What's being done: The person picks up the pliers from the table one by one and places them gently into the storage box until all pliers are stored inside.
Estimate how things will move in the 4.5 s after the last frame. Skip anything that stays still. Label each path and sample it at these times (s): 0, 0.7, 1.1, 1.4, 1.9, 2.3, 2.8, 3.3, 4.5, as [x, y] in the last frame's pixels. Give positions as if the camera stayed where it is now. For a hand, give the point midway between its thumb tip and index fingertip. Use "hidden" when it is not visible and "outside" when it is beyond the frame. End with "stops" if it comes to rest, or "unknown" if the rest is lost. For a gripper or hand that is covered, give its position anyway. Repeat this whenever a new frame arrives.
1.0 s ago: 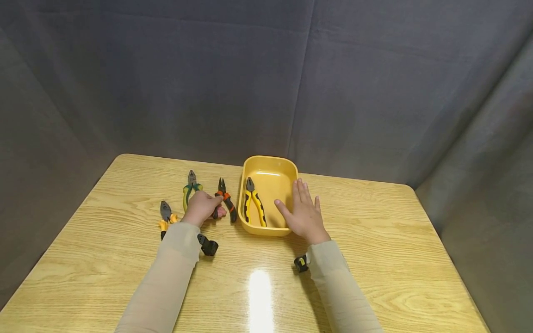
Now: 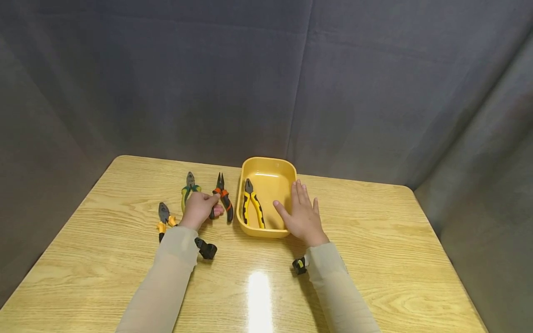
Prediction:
red and black needle-nose pliers: [221, 191] [219, 187] [218, 184] [218, 183] [220, 180] [222, 181] [224, 179] [227, 178] [242, 181]
left hand: [225, 198] [222, 191] [220, 189] [221, 187] [222, 186] [224, 185] [226, 186] [229, 183] [243, 188]

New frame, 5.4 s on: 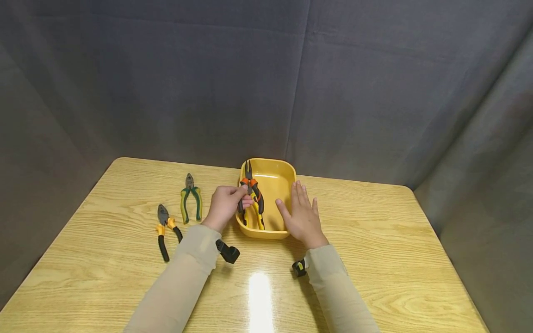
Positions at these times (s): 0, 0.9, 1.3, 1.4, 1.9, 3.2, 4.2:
red and black needle-nose pliers: [250, 182] [261, 181] [264, 183] [265, 184] [268, 187] [274, 195] [274, 200]
left hand: [251, 188] [262, 189] [265, 190] [266, 190] [270, 194] [274, 203] [275, 206]

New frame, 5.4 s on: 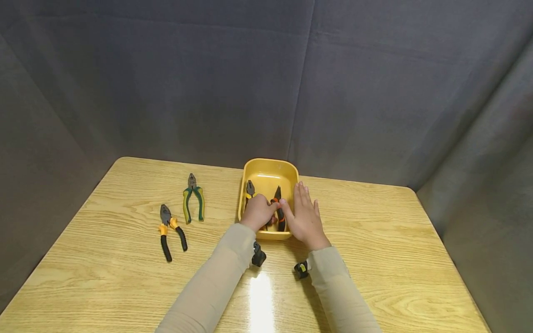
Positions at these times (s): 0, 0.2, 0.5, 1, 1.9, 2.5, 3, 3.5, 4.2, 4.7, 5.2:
left hand: [277, 208] [276, 207] [277, 209] [276, 210] [277, 212] [277, 210] [276, 209] [276, 208] [277, 208] [277, 200] [277, 195]

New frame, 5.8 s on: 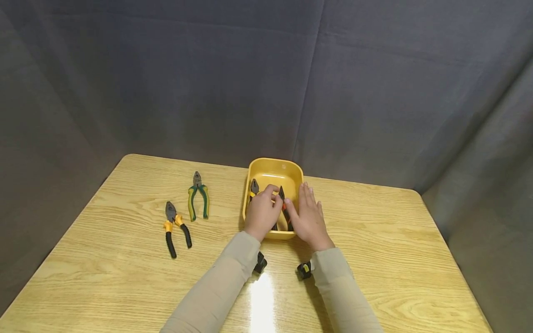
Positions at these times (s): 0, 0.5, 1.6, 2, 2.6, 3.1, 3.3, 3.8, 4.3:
left hand: [280, 190] [279, 189] [269, 180] [254, 183] [229, 187] [220, 190] [212, 189] [192, 192] [178, 196]

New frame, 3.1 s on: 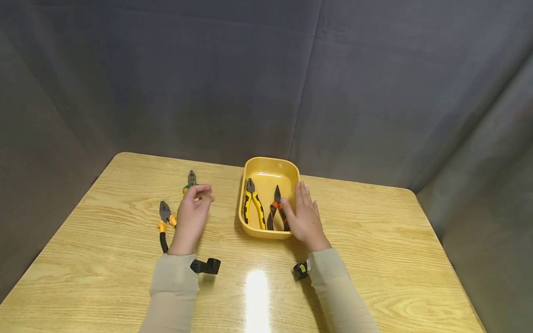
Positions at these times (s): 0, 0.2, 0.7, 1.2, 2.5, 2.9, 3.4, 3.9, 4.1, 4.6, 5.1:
left hand: [215, 189] [208, 189] [187, 192] [173, 196] [170, 213] [173, 220] [172, 223] [170, 224] [171, 223] [170, 220] [174, 225]

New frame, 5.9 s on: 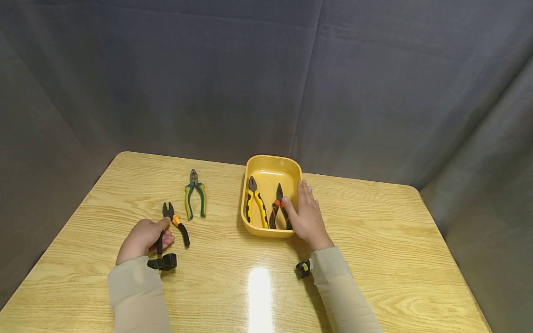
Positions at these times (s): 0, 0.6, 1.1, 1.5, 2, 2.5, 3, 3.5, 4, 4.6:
orange and black pliers: [171, 219] [171, 218] [172, 216] [173, 213] [180, 209] [184, 205] [188, 202] [193, 198] [197, 197] [203, 196]
left hand: [178, 224] [177, 221] [178, 219] [180, 217] [186, 212] [189, 207] [194, 204] [197, 201] [202, 200] [207, 199]

